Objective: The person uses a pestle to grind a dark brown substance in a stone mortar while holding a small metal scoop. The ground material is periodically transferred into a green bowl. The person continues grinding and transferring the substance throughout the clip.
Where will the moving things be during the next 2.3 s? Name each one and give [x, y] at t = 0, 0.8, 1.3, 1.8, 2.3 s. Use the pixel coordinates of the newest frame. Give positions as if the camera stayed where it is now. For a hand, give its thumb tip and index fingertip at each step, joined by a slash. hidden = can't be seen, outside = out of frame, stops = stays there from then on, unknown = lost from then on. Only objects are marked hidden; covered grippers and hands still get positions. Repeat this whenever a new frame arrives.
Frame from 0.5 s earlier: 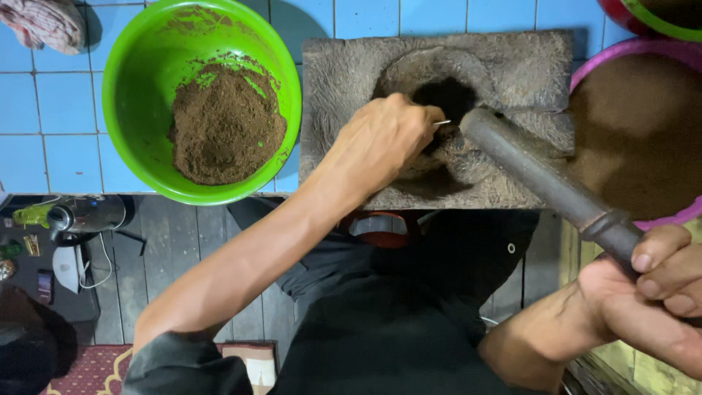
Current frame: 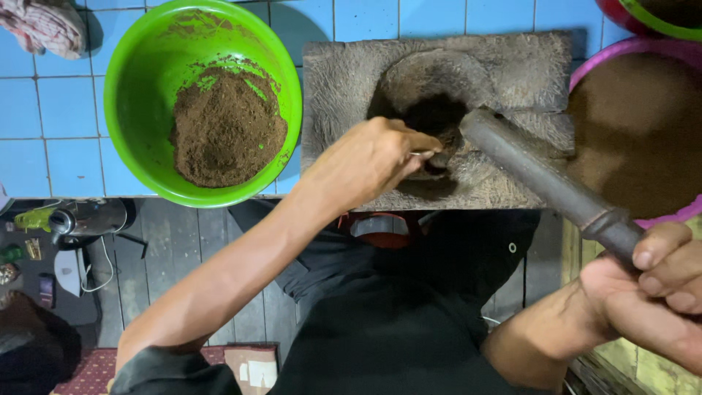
long dark pestle: [562, 192] [563, 190] [544, 168] [480, 123] [463, 101]
small metal scoop: [423, 155] [405, 143] [359, 133] [331, 128] [316, 122]
left hand: [421, 149]/[435, 143] [388, 127]/[400, 132] [380, 119]/[388, 100] [358, 101]/[368, 82] [346, 98]/[357, 77]
right hand: outside/[681, 305] outside/[676, 301] [676, 252]/[659, 254] [544, 126]/[565, 134] [595, 96]/[560, 127]

